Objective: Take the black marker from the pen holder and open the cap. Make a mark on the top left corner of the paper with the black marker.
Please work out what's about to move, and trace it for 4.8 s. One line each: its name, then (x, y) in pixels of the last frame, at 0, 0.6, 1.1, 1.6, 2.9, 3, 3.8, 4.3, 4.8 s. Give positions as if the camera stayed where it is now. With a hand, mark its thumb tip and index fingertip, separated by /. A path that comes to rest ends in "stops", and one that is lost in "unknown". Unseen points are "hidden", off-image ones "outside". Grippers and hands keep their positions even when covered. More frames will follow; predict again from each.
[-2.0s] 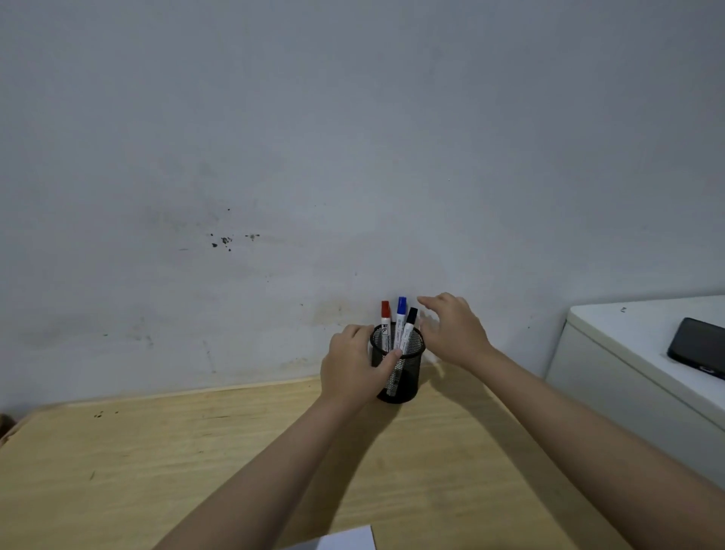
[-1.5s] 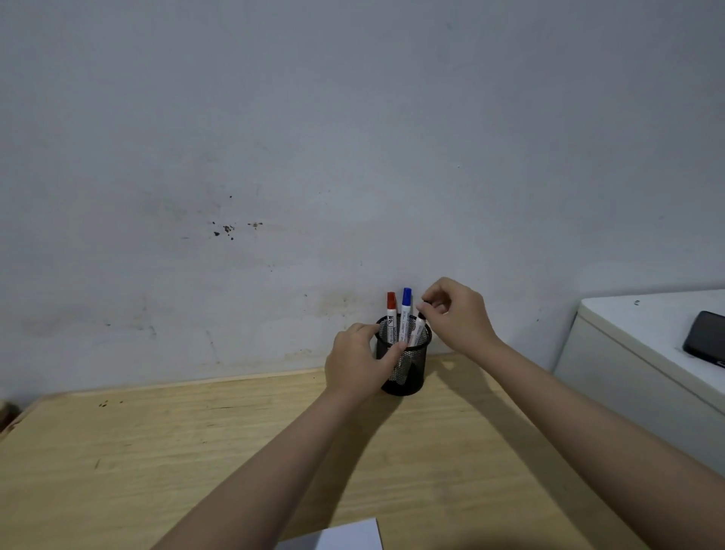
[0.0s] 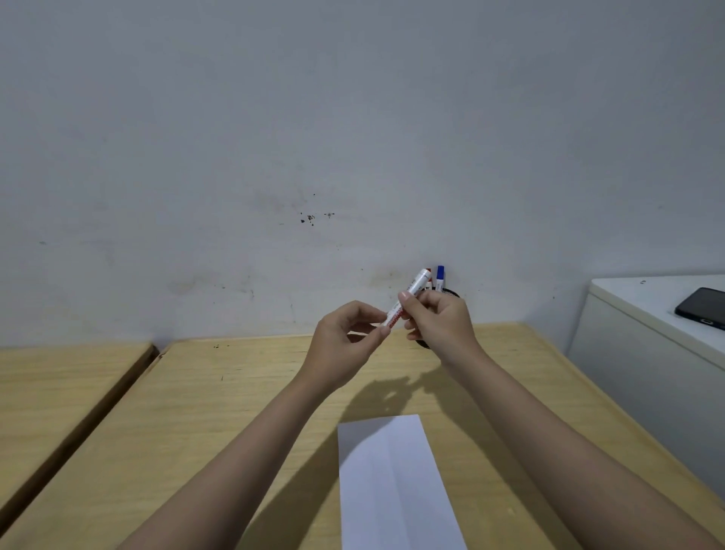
black marker: (404, 304) (410, 305) (428, 298) (430, 312) (414, 367) (409, 386) (392, 413) stops
black marker cap: hidden (371, 336) (366, 341) (340, 370) (333, 387) stops
left hand: (388, 329)/(386, 323) (378, 343)/(376, 333) (364, 345)/(368, 345) (340, 375)/(343, 368) (340, 417)/(334, 398) (348, 446)/(336, 420) (349, 456)/(344, 432) stops
right hand: (403, 291)/(399, 309) (402, 298)/(399, 312) (414, 300)/(407, 309) (416, 316)/(413, 322) (390, 369)/(394, 372) (382, 385)/(391, 386) (363, 423)/(366, 420) (362, 427)/(365, 424) (360, 430)/(362, 427)

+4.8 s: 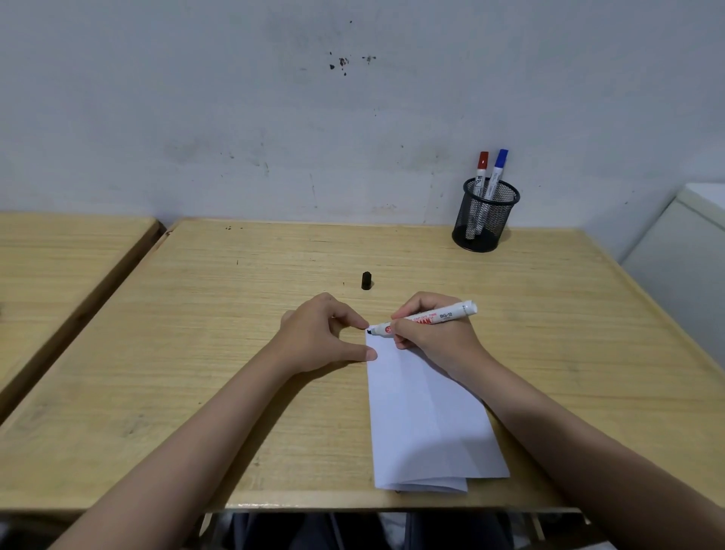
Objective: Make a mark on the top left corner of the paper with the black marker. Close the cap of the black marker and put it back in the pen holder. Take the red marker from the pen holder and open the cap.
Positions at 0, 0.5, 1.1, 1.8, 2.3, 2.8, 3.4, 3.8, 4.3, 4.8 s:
black marker: (425, 319) (439, 315) (475, 282) (486, 269) (450, 234) (480, 248) (530, 159) (514, 189) (505, 195) (505, 195)
black marker cap: (366, 280) (366, 280) (381, 261) (408, 264) (385, 249) (434, 232) (538, 141) (519, 168) hidden hidden
red marker cap: (484, 160) (484, 160) (484, 160) (484, 160) (484, 160) (484, 160) (484, 160) (484, 160) (484, 157) (471, 179)
left hand: (381, 354)/(370, 328) (364, 326)/(358, 315) (376, 267)/(378, 259) (406, 270)/(407, 257) (384, 252)/(383, 244) (446, 235)/(444, 219) (494, 187)/(477, 176) (493, 190)/(472, 182) stops
right hand: (393, 329)/(396, 327) (409, 314)/(412, 315) (434, 279)/(442, 283) (434, 264)/(438, 258) (450, 242)/(491, 217) (456, 251)/(452, 244) (526, 162)/(527, 157) (510, 185)/(520, 173) (483, 162)/(479, 160) (489, 161)/(491, 155)

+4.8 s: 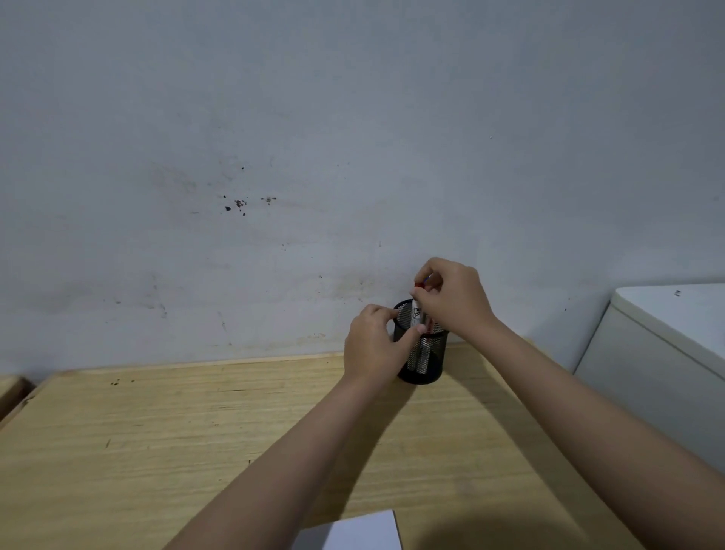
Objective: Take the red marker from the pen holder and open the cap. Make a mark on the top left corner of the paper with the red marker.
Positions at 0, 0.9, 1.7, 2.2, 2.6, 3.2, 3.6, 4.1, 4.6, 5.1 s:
red marker: (417, 315) (318, 417) (366, 470) (421, 419) (381, 453) (351, 515) (339, 544) outside outside (362, 530)
red marker cap: (393, 320) (309, 498) (286, 499) (240, 497) (256, 490) (243, 507) (243, 507) (243, 507) (243, 507) (251, 484)
left hand: (425, 322)/(401, 312) (336, 409)/(324, 405) (293, 511)/(288, 501) (235, 496)/(242, 489) (243, 484)/(256, 476) outside/(253, 537) outside/(277, 540) outside/(276, 542) outside/(277, 541) (272, 488)/(279, 474)
right hand: (415, 288)/(416, 283) (411, 408)/(410, 408) (335, 429)/(332, 454) (387, 395)/(379, 406) (353, 436)/(352, 457) (320, 487)/(319, 503) (307, 523)/(306, 534) (301, 535)/(303, 541) (306, 532)/(306, 540) (336, 495)/(328, 503)

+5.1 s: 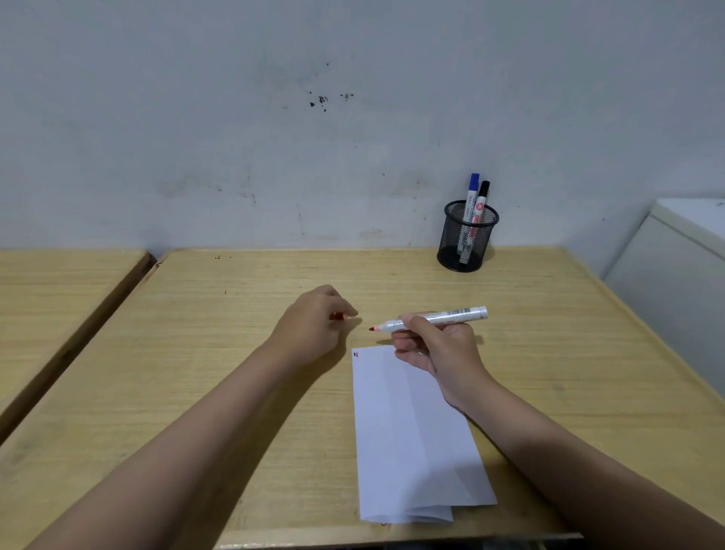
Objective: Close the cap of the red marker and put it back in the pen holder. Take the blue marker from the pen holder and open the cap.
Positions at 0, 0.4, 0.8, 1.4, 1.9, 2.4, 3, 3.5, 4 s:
red marker: (431, 320) (450, 303) (446, 300) (402, 275) (506, 188) (491, 214) (487, 220) stops
red marker cap: (338, 316) (359, 298) (376, 301) (364, 273) (512, 168) (496, 194) (493, 192) stops
blue marker: (468, 213) (468, 213) (468, 213) (468, 213) (468, 213) (468, 213) (469, 212) (486, 170) (415, 199)
blue marker cap: (473, 181) (473, 181) (473, 181) (473, 181) (473, 181) (473, 181) (476, 181) (514, 158) (426, 260)
left hand: (353, 319)/(355, 314) (358, 306)/(358, 294) (372, 309)/(376, 297) (362, 275)/(361, 266) (441, 213)/(435, 205) (478, 213)/(455, 215) (480, 210)/(461, 208) (462, 193)/(466, 193) (423, 207)/(423, 195)
right hand: (403, 319)/(397, 325) (415, 294)/(406, 305) (409, 290)/(399, 298) (388, 284)/(396, 261) (502, 181)/(506, 180) (488, 210)/(494, 213) (473, 183)/(477, 179) (518, 163)/(518, 151) (463, 236)/(466, 234)

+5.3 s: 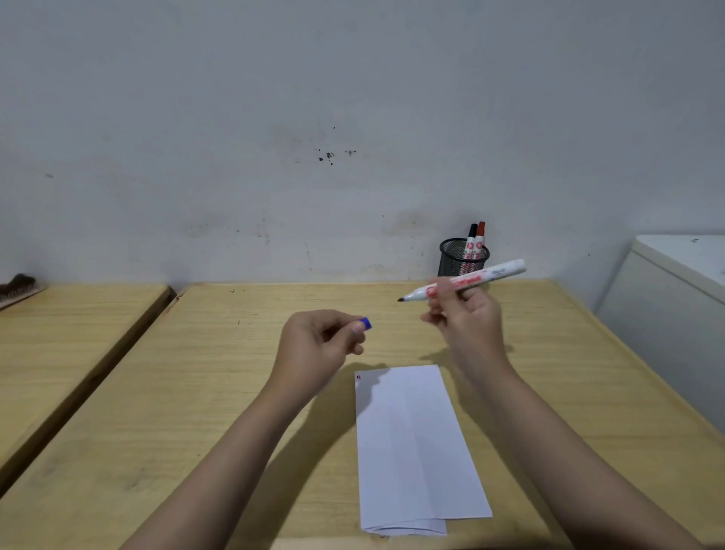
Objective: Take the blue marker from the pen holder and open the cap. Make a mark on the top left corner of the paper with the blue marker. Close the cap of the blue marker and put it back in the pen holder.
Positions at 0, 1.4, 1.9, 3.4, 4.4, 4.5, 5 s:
blue marker: (463, 281) (409, 353) (407, 358) (434, 328) (406, 304) (412, 300) (495, 207)
blue marker cap: (364, 324) (345, 345) (345, 345) (359, 332) (381, 302) (394, 298) (514, 177)
left hand: (359, 326)/(368, 329) (368, 398)/(363, 373) (368, 398)/(362, 374) (359, 339)/(358, 330) (388, 302)/(387, 299) (401, 297)/(402, 294) (452, 245)/(448, 237)
right hand: (437, 278)/(428, 289) (381, 357)/(380, 361) (381, 364)/(379, 365) (405, 325)/(400, 324) (403, 313)/(404, 295) (409, 307)/(409, 295) (502, 195)/(516, 173)

